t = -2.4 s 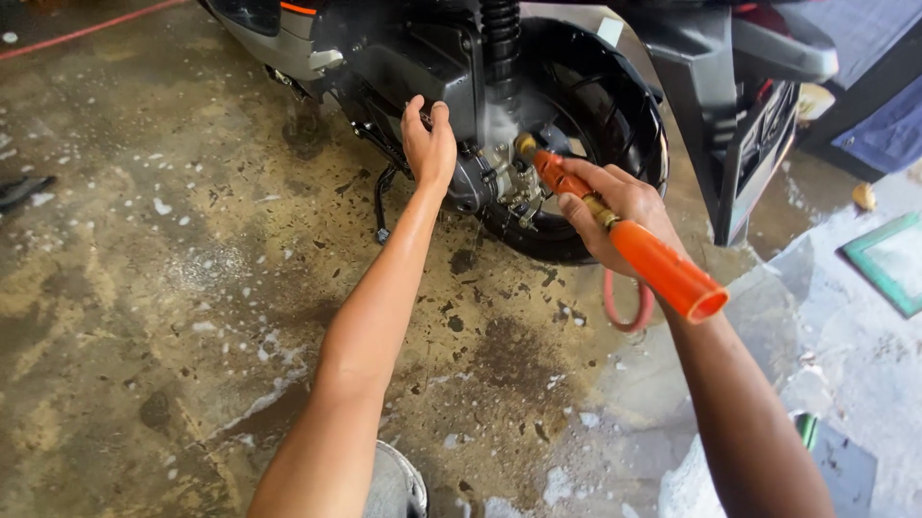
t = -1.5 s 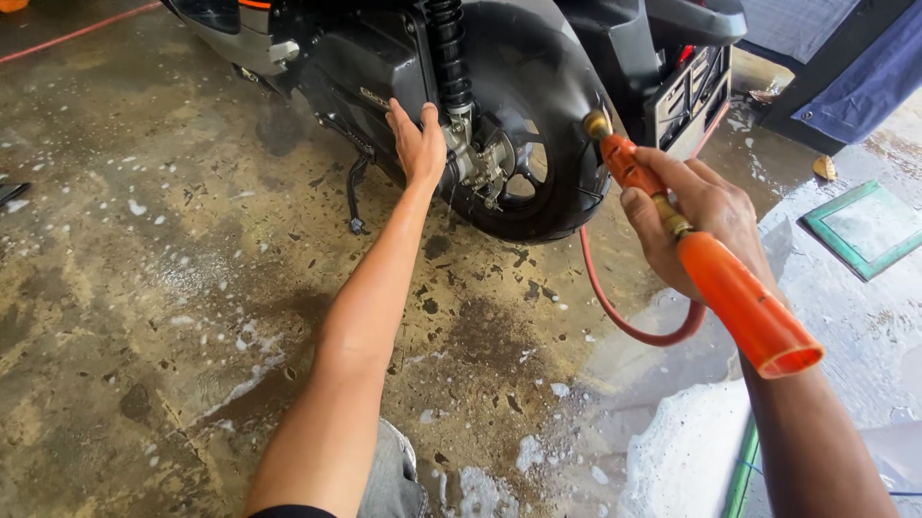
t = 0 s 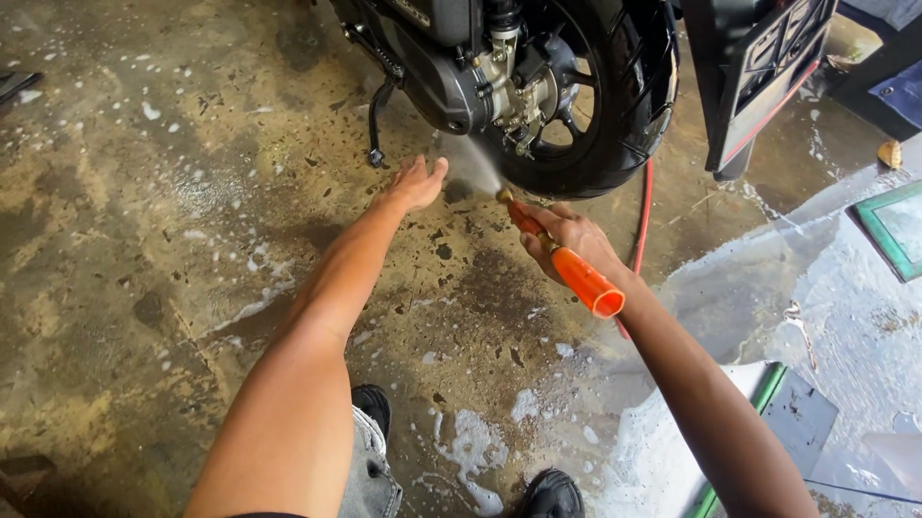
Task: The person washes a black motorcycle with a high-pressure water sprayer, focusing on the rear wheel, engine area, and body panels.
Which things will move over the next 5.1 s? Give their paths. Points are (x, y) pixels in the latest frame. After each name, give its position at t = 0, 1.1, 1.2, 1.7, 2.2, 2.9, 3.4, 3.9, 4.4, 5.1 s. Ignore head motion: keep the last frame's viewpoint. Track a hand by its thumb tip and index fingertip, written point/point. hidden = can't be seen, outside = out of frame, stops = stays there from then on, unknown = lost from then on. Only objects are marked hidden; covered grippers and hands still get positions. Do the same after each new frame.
orange pressure washer spray gun: (556, 253) (596, 219) (616, 204) (581, 181) (463, 163) (483, 111) (479, 111) (470, 102) (492, 116) (639, 162)
left hand: (445, 159)/(418, 153) (415, 136)/(379, 135) (415, 129)/(381, 130) (384, 109)/(370, 117) (339, 101)/(333, 112) (302, 110)/(301, 124) (314, 86)/(310, 96) (360, 52)/(335, 43) (357, 60)/(321, 44) (471, 43)/outside
right hand: (531, 235)/(526, 204) (561, 202)/(552, 169) (583, 183)/(584, 147) (546, 153)/(553, 103) (426, 132)/(429, 79) (452, 72)/(466, 21) (446, 69)/(452, 24) (436, 61)/(445, 2) (460, 86)/(470, 37) (596, 119)/(611, 75)

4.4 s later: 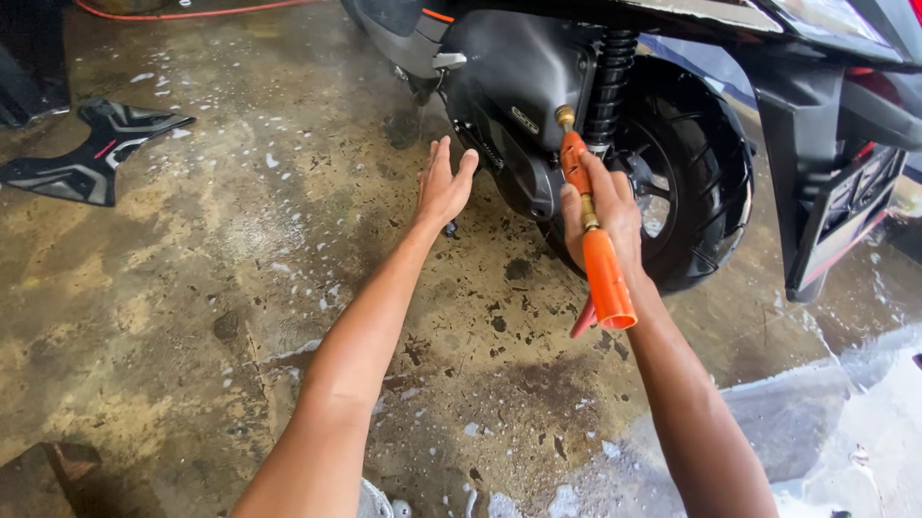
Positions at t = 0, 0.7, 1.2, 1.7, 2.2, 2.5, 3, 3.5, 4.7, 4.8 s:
orange pressure washer spray gun: (591, 220) (728, 286) (733, 290) (725, 293) (737, 277) (729, 267) (725, 275) (731, 285) (748, 317) (742, 315)
left hand: (472, 151)/(443, 133) (568, 150)/(600, 93) (581, 160)/(603, 107) (547, 174)/(577, 133) (593, 74)/(579, 32) (582, 57)/(579, 45) (580, 145)/(587, 102) (560, 161)/(584, 113) (547, 144)/(531, 102) (540, 121)/(517, 88)
right hand: (567, 192)/(583, 155) (690, 241)/(708, 206) (702, 254)/(709, 218) (695, 257)/(706, 219) (698, 239)/(712, 200) (694, 231)/(712, 195) (690, 235)/(706, 199) (690, 251)/(699, 216) (712, 282)/(721, 243) (706, 279)/(715, 239)

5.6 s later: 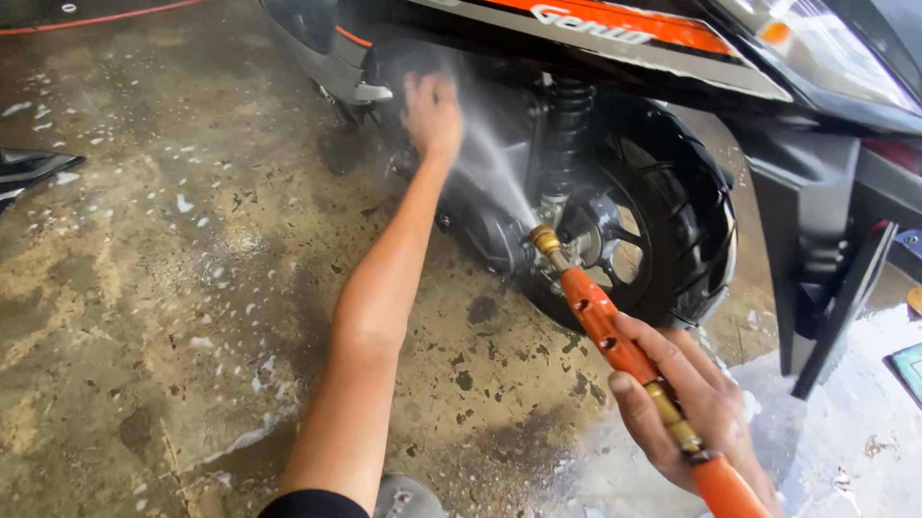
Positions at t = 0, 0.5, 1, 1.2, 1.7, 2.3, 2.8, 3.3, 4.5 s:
orange pressure washer spray gun: (666, 406) (647, 378) (633, 290) (632, 276) (642, 265) (660, 258) (667, 257) (672, 238) (664, 251)
left hand: (450, 87)/(440, 76) (470, 102)/(459, 82) (488, 103)/(458, 75) (512, 148)/(486, 106) (489, 110)/(469, 87) (496, 64)/(483, 60) (522, 64)/(526, 50) (511, 73)/(509, 74) unknown
right hand: (618, 375)/(637, 316) (602, 335)/(619, 285) (592, 248)/(610, 202) (591, 237)/(609, 191) (598, 224)/(614, 178) (623, 200)/(646, 159) (638, 199)/(666, 160) (650, 179)/(674, 156) (638, 213)/(670, 173)

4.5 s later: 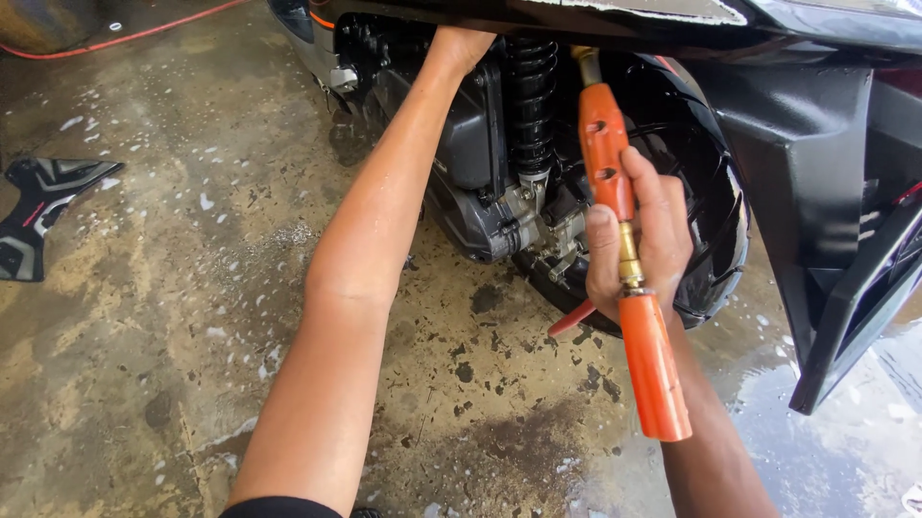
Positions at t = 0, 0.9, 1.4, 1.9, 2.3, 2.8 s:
orange pressure washer spray gun: (628, 252) (633, 243) (639, 242) (642, 272) (651, 305) (674, 326)
right hand: (597, 207)/(635, 157) (612, 178)/(647, 140) (615, 181)/(646, 138) (591, 212)/(615, 167) (580, 257)/(591, 204) (604, 284)/(612, 236)

